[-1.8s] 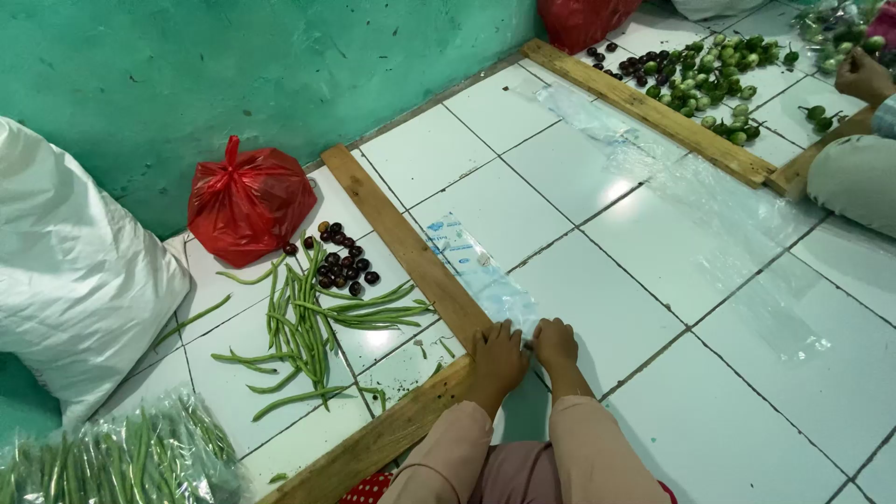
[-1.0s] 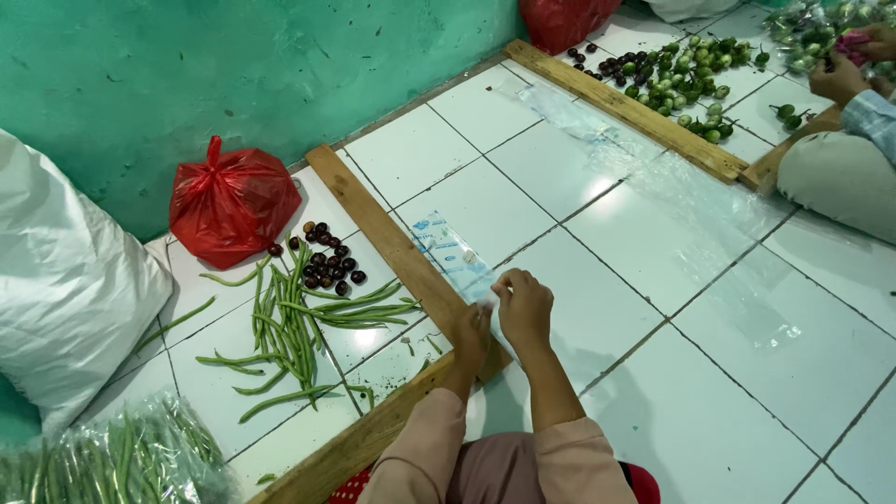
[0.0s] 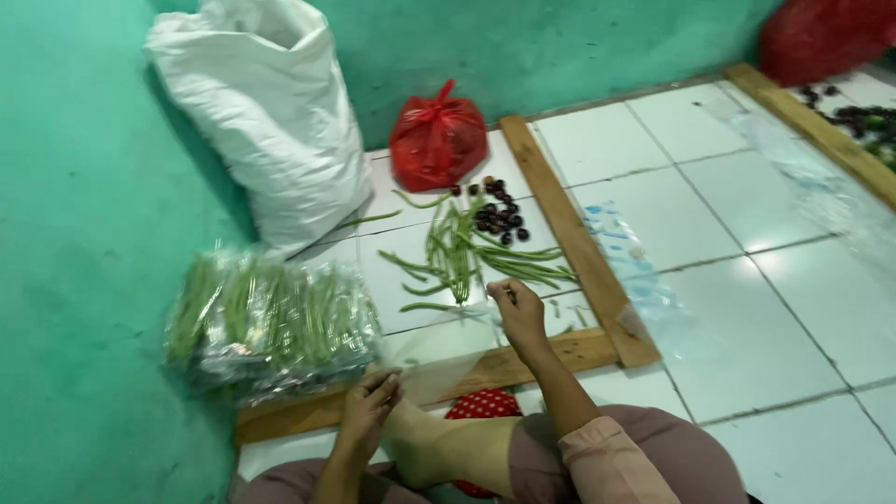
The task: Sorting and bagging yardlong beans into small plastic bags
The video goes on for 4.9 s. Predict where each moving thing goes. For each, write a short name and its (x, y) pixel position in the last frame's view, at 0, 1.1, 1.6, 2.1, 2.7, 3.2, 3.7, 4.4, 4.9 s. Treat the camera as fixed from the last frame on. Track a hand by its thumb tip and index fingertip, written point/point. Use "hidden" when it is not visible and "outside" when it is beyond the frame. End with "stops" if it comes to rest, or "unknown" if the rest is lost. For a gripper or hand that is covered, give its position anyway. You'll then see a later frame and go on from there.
small clear plastic bag: (445, 343) (412, 375) (413, 375) (416, 364) (426, 376) (422, 375) (434, 356) (421, 359) (415, 350)
left hand: (395, 379)/(398, 370) (410, 369)/(401, 376) (414, 367)/(410, 367) (406, 376)/(406, 363) (414, 387)/(420, 368) (441, 406)/(416, 351) (417, 374)/(410, 361) (409, 374)/(411, 342) (428, 360)/(409, 331)
right hand: (492, 283)/(487, 295) (414, 372)/(423, 367) (413, 374)/(413, 370) (424, 352)/(420, 359) (443, 365)/(428, 350) (432, 356)/(421, 352) (449, 338)/(443, 333) (436, 347)/(431, 333) (420, 351)/(413, 335)

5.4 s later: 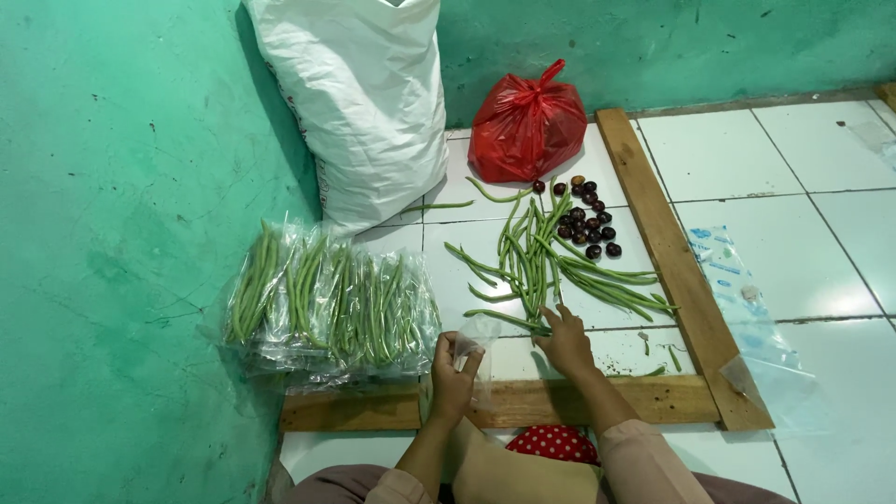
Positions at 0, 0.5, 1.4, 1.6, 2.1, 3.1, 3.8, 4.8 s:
small clear plastic bag: (475, 350) (473, 351) (465, 351) (466, 358) (493, 361) (485, 359) (489, 359) (484, 351)
long green bean: (507, 319) (503, 324) (544, 302) (531, 311) (493, 333) (466, 339) (474, 347) (463, 333)
left hand: (479, 349)/(468, 344) (480, 348)/(462, 342) (475, 344)/(450, 338) (477, 347)/(460, 336) (494, 358)/(491, 330) (475, 341)/(475, 333) (486, 348)/(484, 336) (476, 339)/(473, 330)
right hand: (534, 339)/(541, 306) (535, 343)/(539, 335) (595, 271)/(580, 275) (575, 282)/(563, 282) (524, 306)/(520, 293) (489, 367)/(488, 331) (497, 339)/(500, 340) (525, 336)/(525, 314)

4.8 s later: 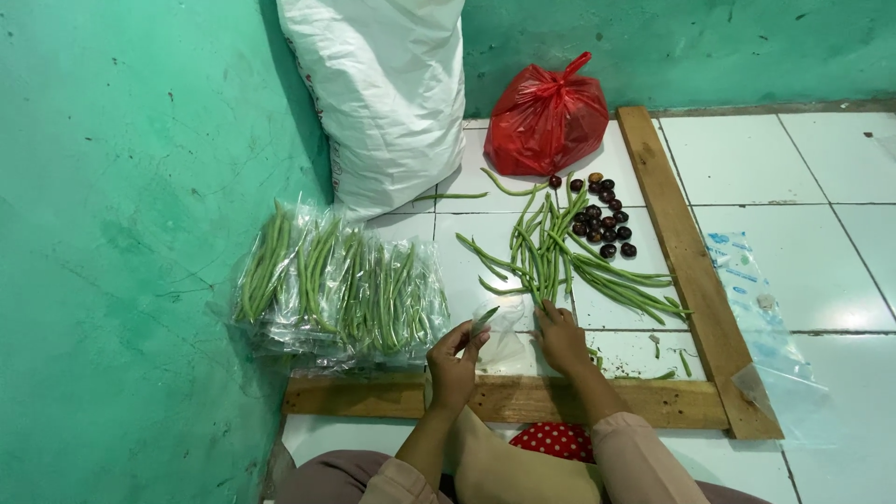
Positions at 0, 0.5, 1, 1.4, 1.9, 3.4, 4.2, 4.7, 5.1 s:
small clear plastic bag: (496, 346) (492, 343) (489, 344) (493, 347) (499, 353) (489, 317) (491, 311) (494, 312) (499, 318)
long green bean: hidden (532, 289) (571, 274) (545, 291) (498, 340) (472, 325) (474, 328) stops
long green bean: hidden hidden hidden hidden hidden hidden (564, 278) (593, 257) (588, 287)
right hand: (534, 332)/(535, 310) (560, 291)/(564, 291) (644, 261)/(648, 267) (592, 283)/(588, 282) (514, 317)/(508, 307) (537, 337)/(533, 316) (567, 315)/(569, 304) (654, 262)/(648, 257) (666, 263)/(649, 263)

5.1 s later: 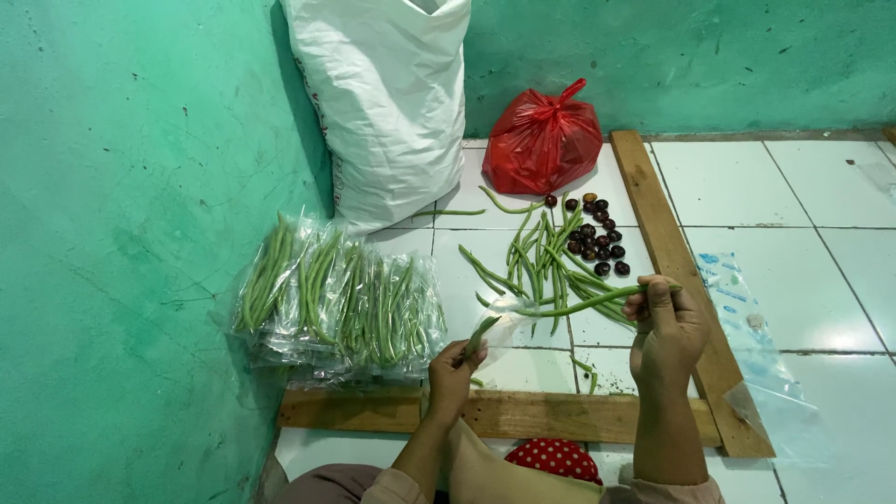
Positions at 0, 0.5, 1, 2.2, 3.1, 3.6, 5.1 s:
small clear plastic bag: (496, 333) (526, 365) (525, 367) (498, 352) (494, 343) (488, 339) (522, 368)
long green bean: (472, 343) (502, 356) (502, 358) (478, 348) (471, 348) (464, 345) (501, 368)
long green bean: (475, 346) (505, 362) (508, 363) (484, 354) (475, 352) (469, 349) (507, 371)
long green bean: (582, 304) (554, 334) (529, 351) (491, 351) (486, 345) (480, 342) (530, 386)
long green bean: hidden hidden hidden hidden (567, 291) (602, 276) (535, 342)
left hand: (485, 352)/(482, 339) (511, 377)/(517, 363) (510, 380)/(519, 369) (494, 362)/(493, 348) (488, 355)/(485, 337) (476, 350)/(472, 335) (513, 381)/(522, 371)
right hand: (657, 282)/(641, 281) (592, 290)/(578, 292) (552, 310)/(554, 302) (571, 300)/(569, 290) (570, 319)/(573, 311) (652, 276)/(650, 275) (564, 300)/(564, 297)

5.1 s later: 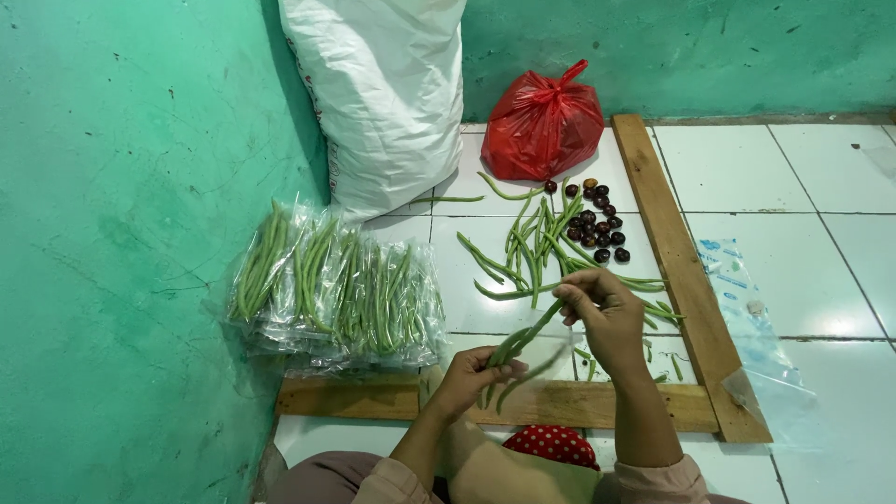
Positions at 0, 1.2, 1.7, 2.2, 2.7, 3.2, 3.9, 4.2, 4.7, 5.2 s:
small clear plastic bag: (521, 357) (500, 369) (435, 337) (386, 309) (382, 304) (377, 302) (401, 307) stops
small clear plastic bag: hidden hidden hidden hidden hidden hidden hidden hidden (732, 380) (757, 358)
long green bean: (500, 357) (472, 358) (410, 321) hidden hidden hidden hidden hidden hidden hidden
long green bean: (505, 360) (478, 369) (417, 332) hidden hidden hidden hidden hidden hidden hidden
long green bean: (529, 375) (512, 381) (451, 323) hidden hidden hidden hidden hidden hidden hidden
long green bean: (533, 332) (498, 352) (427, 312) hidden hidden hidden hidden hidden hidden hidden
left hand: (511, 370)/(521, 360) (494, 390)/(499, 360) (431, 351)/(413, 308) (370, 344)/(356, 323) (375, 345)/(373, 331) (384, 350)/(377, 331) (593, 379)/(601, 368) (680, 398)/(686, 385) (730, 391)/(726, 364) (751, 389)/(718, 342)
right hand: (563, 289)/(563, 286) (570, 285)/(575, 298) (434, 318)/(433, 305) (391, 288)/(389, 276) (384, 301)/(404, 267) (414, 312)/(443, 282) (734, 380)/(752, 364) (733, 409)/(749, 383) (731, 385)/(731, 379) (776, 358)/(776, 364)

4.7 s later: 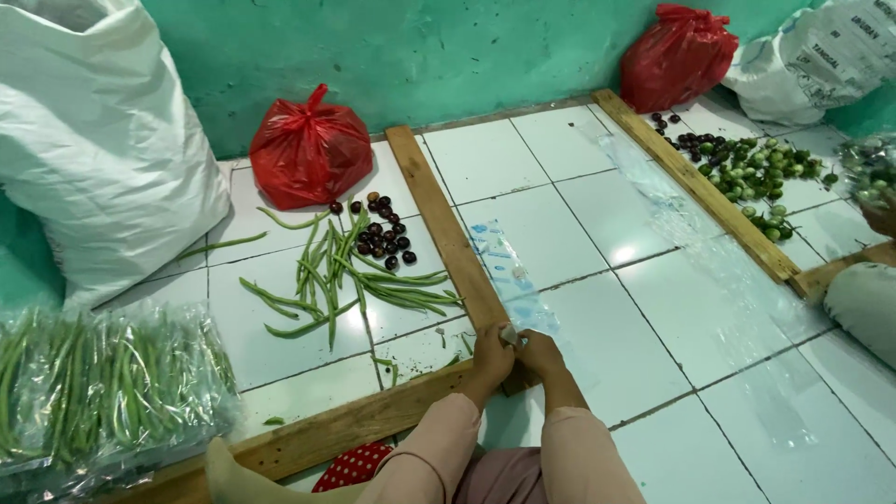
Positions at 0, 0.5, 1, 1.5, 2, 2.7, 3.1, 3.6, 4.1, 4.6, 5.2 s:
small clear plastic bag: (514, 337) (518, 314) (386, 353) (289, 389) (279, 415) (272, 408) (288, 395) (265, 366) (265, 371) (257, 373) (248, 383)
long green bean: hidden hidden hidden hidden hidden hidden hidden (322, 310) (335, 309) (318, 276) (279, 289)
left hand: (512, 347)/(506, 325) (517, 342)/(493, 309) (398, 381)/(398, 324) (243, 433)/(235, 440) (290, 413)/(261, 369) (270, 388)/(264, 395) (299, 392)/(286, 372) (262, 376)/(261, 375) (261, 376)/(263, 372) (252, 376)/(252, 372) (246, 377)/(251, 372)
right hand: (513, 341)/(516, 335) (527, 310)/(531, 314) (385, 322)/(383, 327) (341, 331)/(343, 328) (310, 385)/(273, 381) (270, 376)/(271, 386) (297, 381)/(289, 374) (334, 330)/(332, 322) (346, 348)/(350, 337) (349, 257)/(344, 252) (346, 263)/(342, 260)

